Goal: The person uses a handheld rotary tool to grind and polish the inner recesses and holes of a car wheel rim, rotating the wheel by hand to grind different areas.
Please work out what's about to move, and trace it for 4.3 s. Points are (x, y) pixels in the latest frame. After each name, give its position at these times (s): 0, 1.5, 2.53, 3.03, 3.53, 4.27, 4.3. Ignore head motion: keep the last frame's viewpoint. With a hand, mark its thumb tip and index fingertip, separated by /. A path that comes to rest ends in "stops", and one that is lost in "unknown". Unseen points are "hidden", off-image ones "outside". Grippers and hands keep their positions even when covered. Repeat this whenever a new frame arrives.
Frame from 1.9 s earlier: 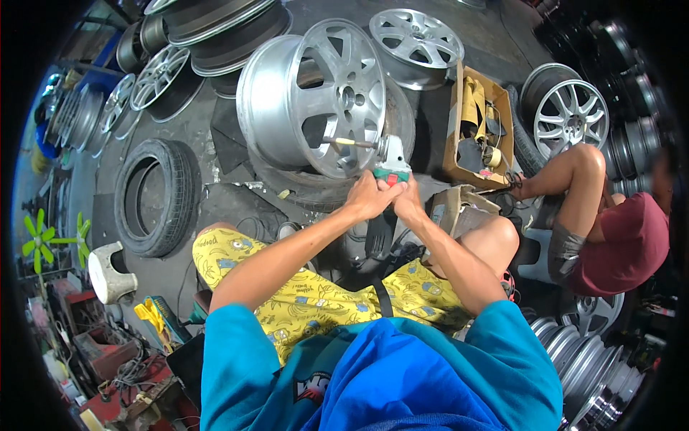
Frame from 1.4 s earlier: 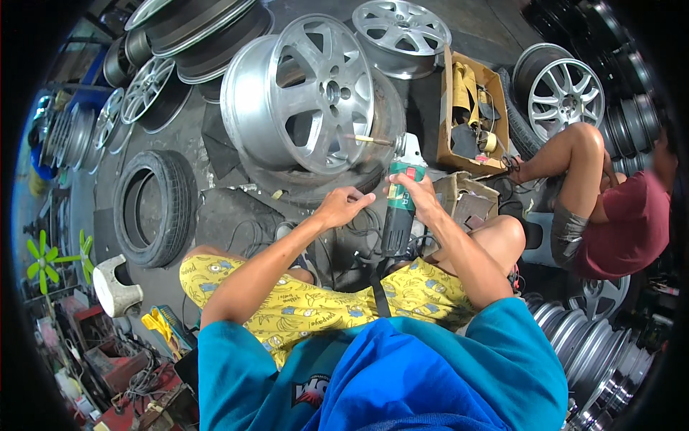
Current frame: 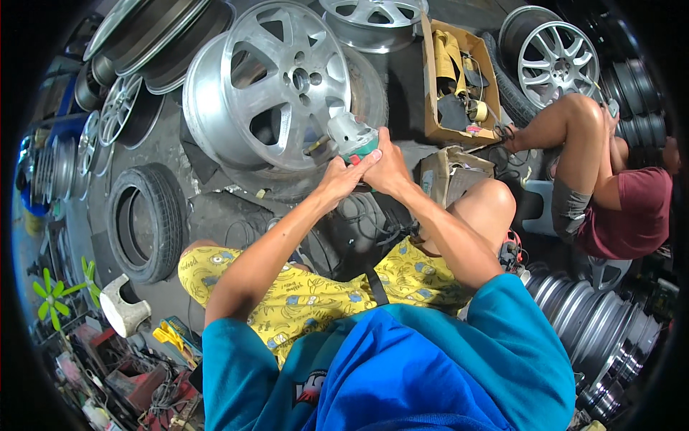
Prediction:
green and black angle grinder with sanding bit: (361, 156) (393, 183) (410, 147) (421, 136) (421, 130) (401, 120) (398, 119)
left hand: (377, 154)/(374, 157) (384, 173)/(368, 179) (270, 33)/(261, 39) (279, 4)/(263, 3) (270, 13)/(257, 15) (309, 165)/(297, 162) (316, 166)/(305, 164)
right hand: (352, 161)/(376, 142) (375, 173)/(399, 163) (401, 129)/(411, 122) (413, 118)/(430, 116) (410, 116)/(433, 109) (388, 109)/(414, 97) (385, 108)/(411, 96)

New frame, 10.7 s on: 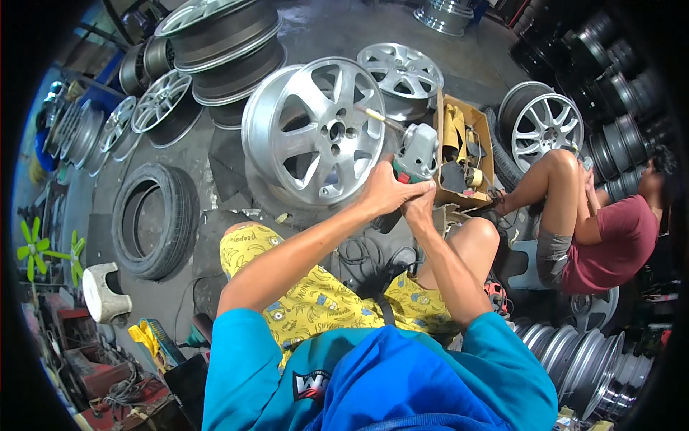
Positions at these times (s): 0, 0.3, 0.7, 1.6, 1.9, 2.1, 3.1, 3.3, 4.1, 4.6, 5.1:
green and black angle grinder with sanding bit: (409, 172) (452, 151) (469, 146) (473, 157) (461, 150) (464, 144) (407, 143) (405, 139) (400, 154) (406, 136) (406, 136)
light blue plastic stool: hidden hidden hidden (341, 337) (335, 322) (334, 309) hidden hidden hidden hidden hidden
left hand: (430, 187)/(406, 165) (412, 197)/(394, 172) (376, 223)/(362, 211) (377, 333)/(368, 325) (387, 331)/(367, 317) (382, 311)/(365, 294) (398, 155)/(378, 150) (403, 142)/(380, 142) (410, 154)/(390, 155) (415, 130)/(399, 139) (417, 130)/(398, 140)
right hand: (392, 179)/(406, 162) (436, 144)/(444, 136) (456, 133)/(464, 126) (475, 126)/(471, 131) (460, 124)/(456, 132) (464, 119)/(462, 125) (395, 137)/(400, 136) (393, 136)/(399, 135) (389, 149)/(391, 151) (396, 130)/(402, 130) (398, 130)/(401, 132)

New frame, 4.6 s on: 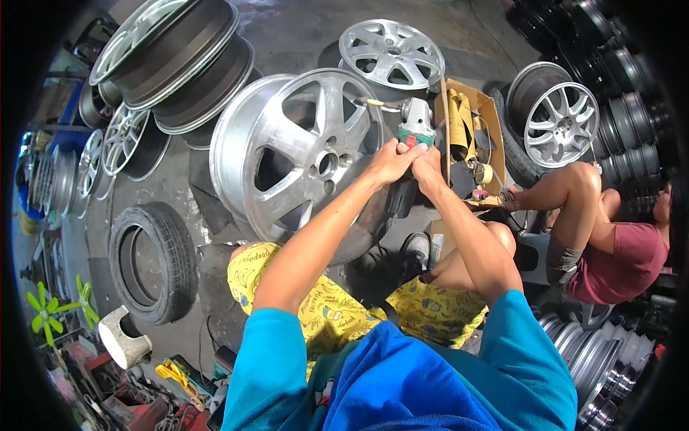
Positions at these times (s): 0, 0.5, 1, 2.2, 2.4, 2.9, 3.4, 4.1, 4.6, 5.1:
green and black angle grinder with sanding bit: (411, 151) (412, 151) (406, 150) (413, 158) (414, 164) (409, 180) (406, 174) (401, 181) (408, 185) (408, 163)
left hand: (423, 148)/(403, 152) (425, 147)/(402, 154) (419, 146)/(398, 154) (431, 158)/(398, 155) (432, 163)/(395, 160) (426, 183)/(391, 180) (422, 176)/(396, 174) (413, 186)/(388, 185) (420, 193)/(392, 187) (419, 168)/(395, 166)
right hand: (398, 144)/(405, 141) (401, 143)/(404, 143) (393, 143)/(401, 139) (403, 150)/(403, 152) (404, 155)/(398, 158) (398, 175)/(394, 179) (393, 169)/(396, 164) (386, 181)/(390, 176) (393, 184)/(392, 182) (395, 164)/(397, 162)

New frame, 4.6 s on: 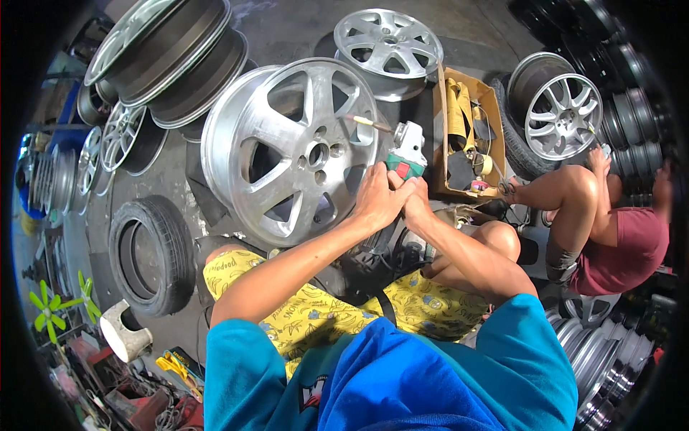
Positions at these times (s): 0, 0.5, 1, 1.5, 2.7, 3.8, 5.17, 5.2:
green and black angle grinder with sanding bit: (402, 175) (402, 152) (406, 146) (405, 141) (409, 159) (414, 145) (401, 148) (403, 145)
left hand: (414, 183)/(385, 176) (413, 157)/(389, 155) (418, 151)/(393, 150) (417, 143)/(392, 141) (424, 171)/(391, 163) (293, 233)/(291, 235) (408, 173)/(380, 142) (408, 172)/(378, 139)
right hand: (386, 174)/(386, 172) (389, 153)/(392, 151) (390, 143)/(395, 141) (390, 138)/(398, 137) (394, 158)/(396, 159) (399, 135)/(404, 129) (384, 149)/(392, 143) (384, 145)/(392, 140)

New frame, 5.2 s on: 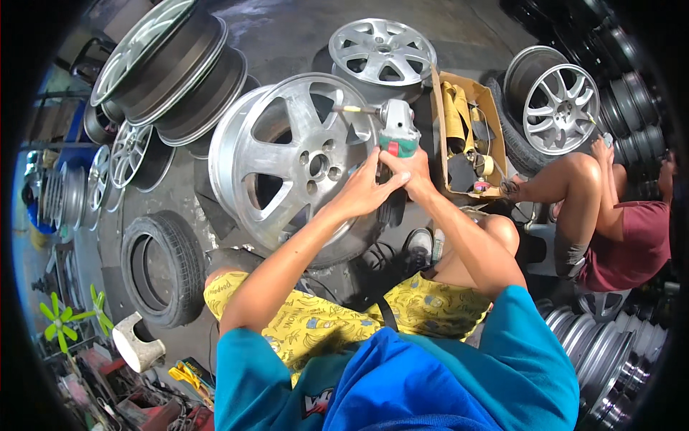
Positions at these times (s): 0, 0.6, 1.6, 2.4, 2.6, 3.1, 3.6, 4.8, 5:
green and black angle grinder with sanding bit: (398, 152) (397, 154) (394, 156) (396, 160) (396, 140) (397, 136) (395, 137) (402, 136) (402, 143)
left hand: (404, 178)/(375, 148) (408, 189)/(371, 150) (405, 189)/(369, 152) (413, 200)/(373, 157) (409, 176)/(371, 134) (408, 171)/(371, 132) (407, 170)/(369, 131) (413, 171)/(376, 129) (414, 180)/(379, 135)
right hand: (381, 154)/(389, 148) (380, 155)/(390, 148) (378, 156)/(389, 151) (381, 159)/(387, 158) (380, 138)/(388, 138) (379, 135)/(389, 134) (380, 135)/(389, 134) (387, 134)/(394, 134) (389, 140)/(393, 140)

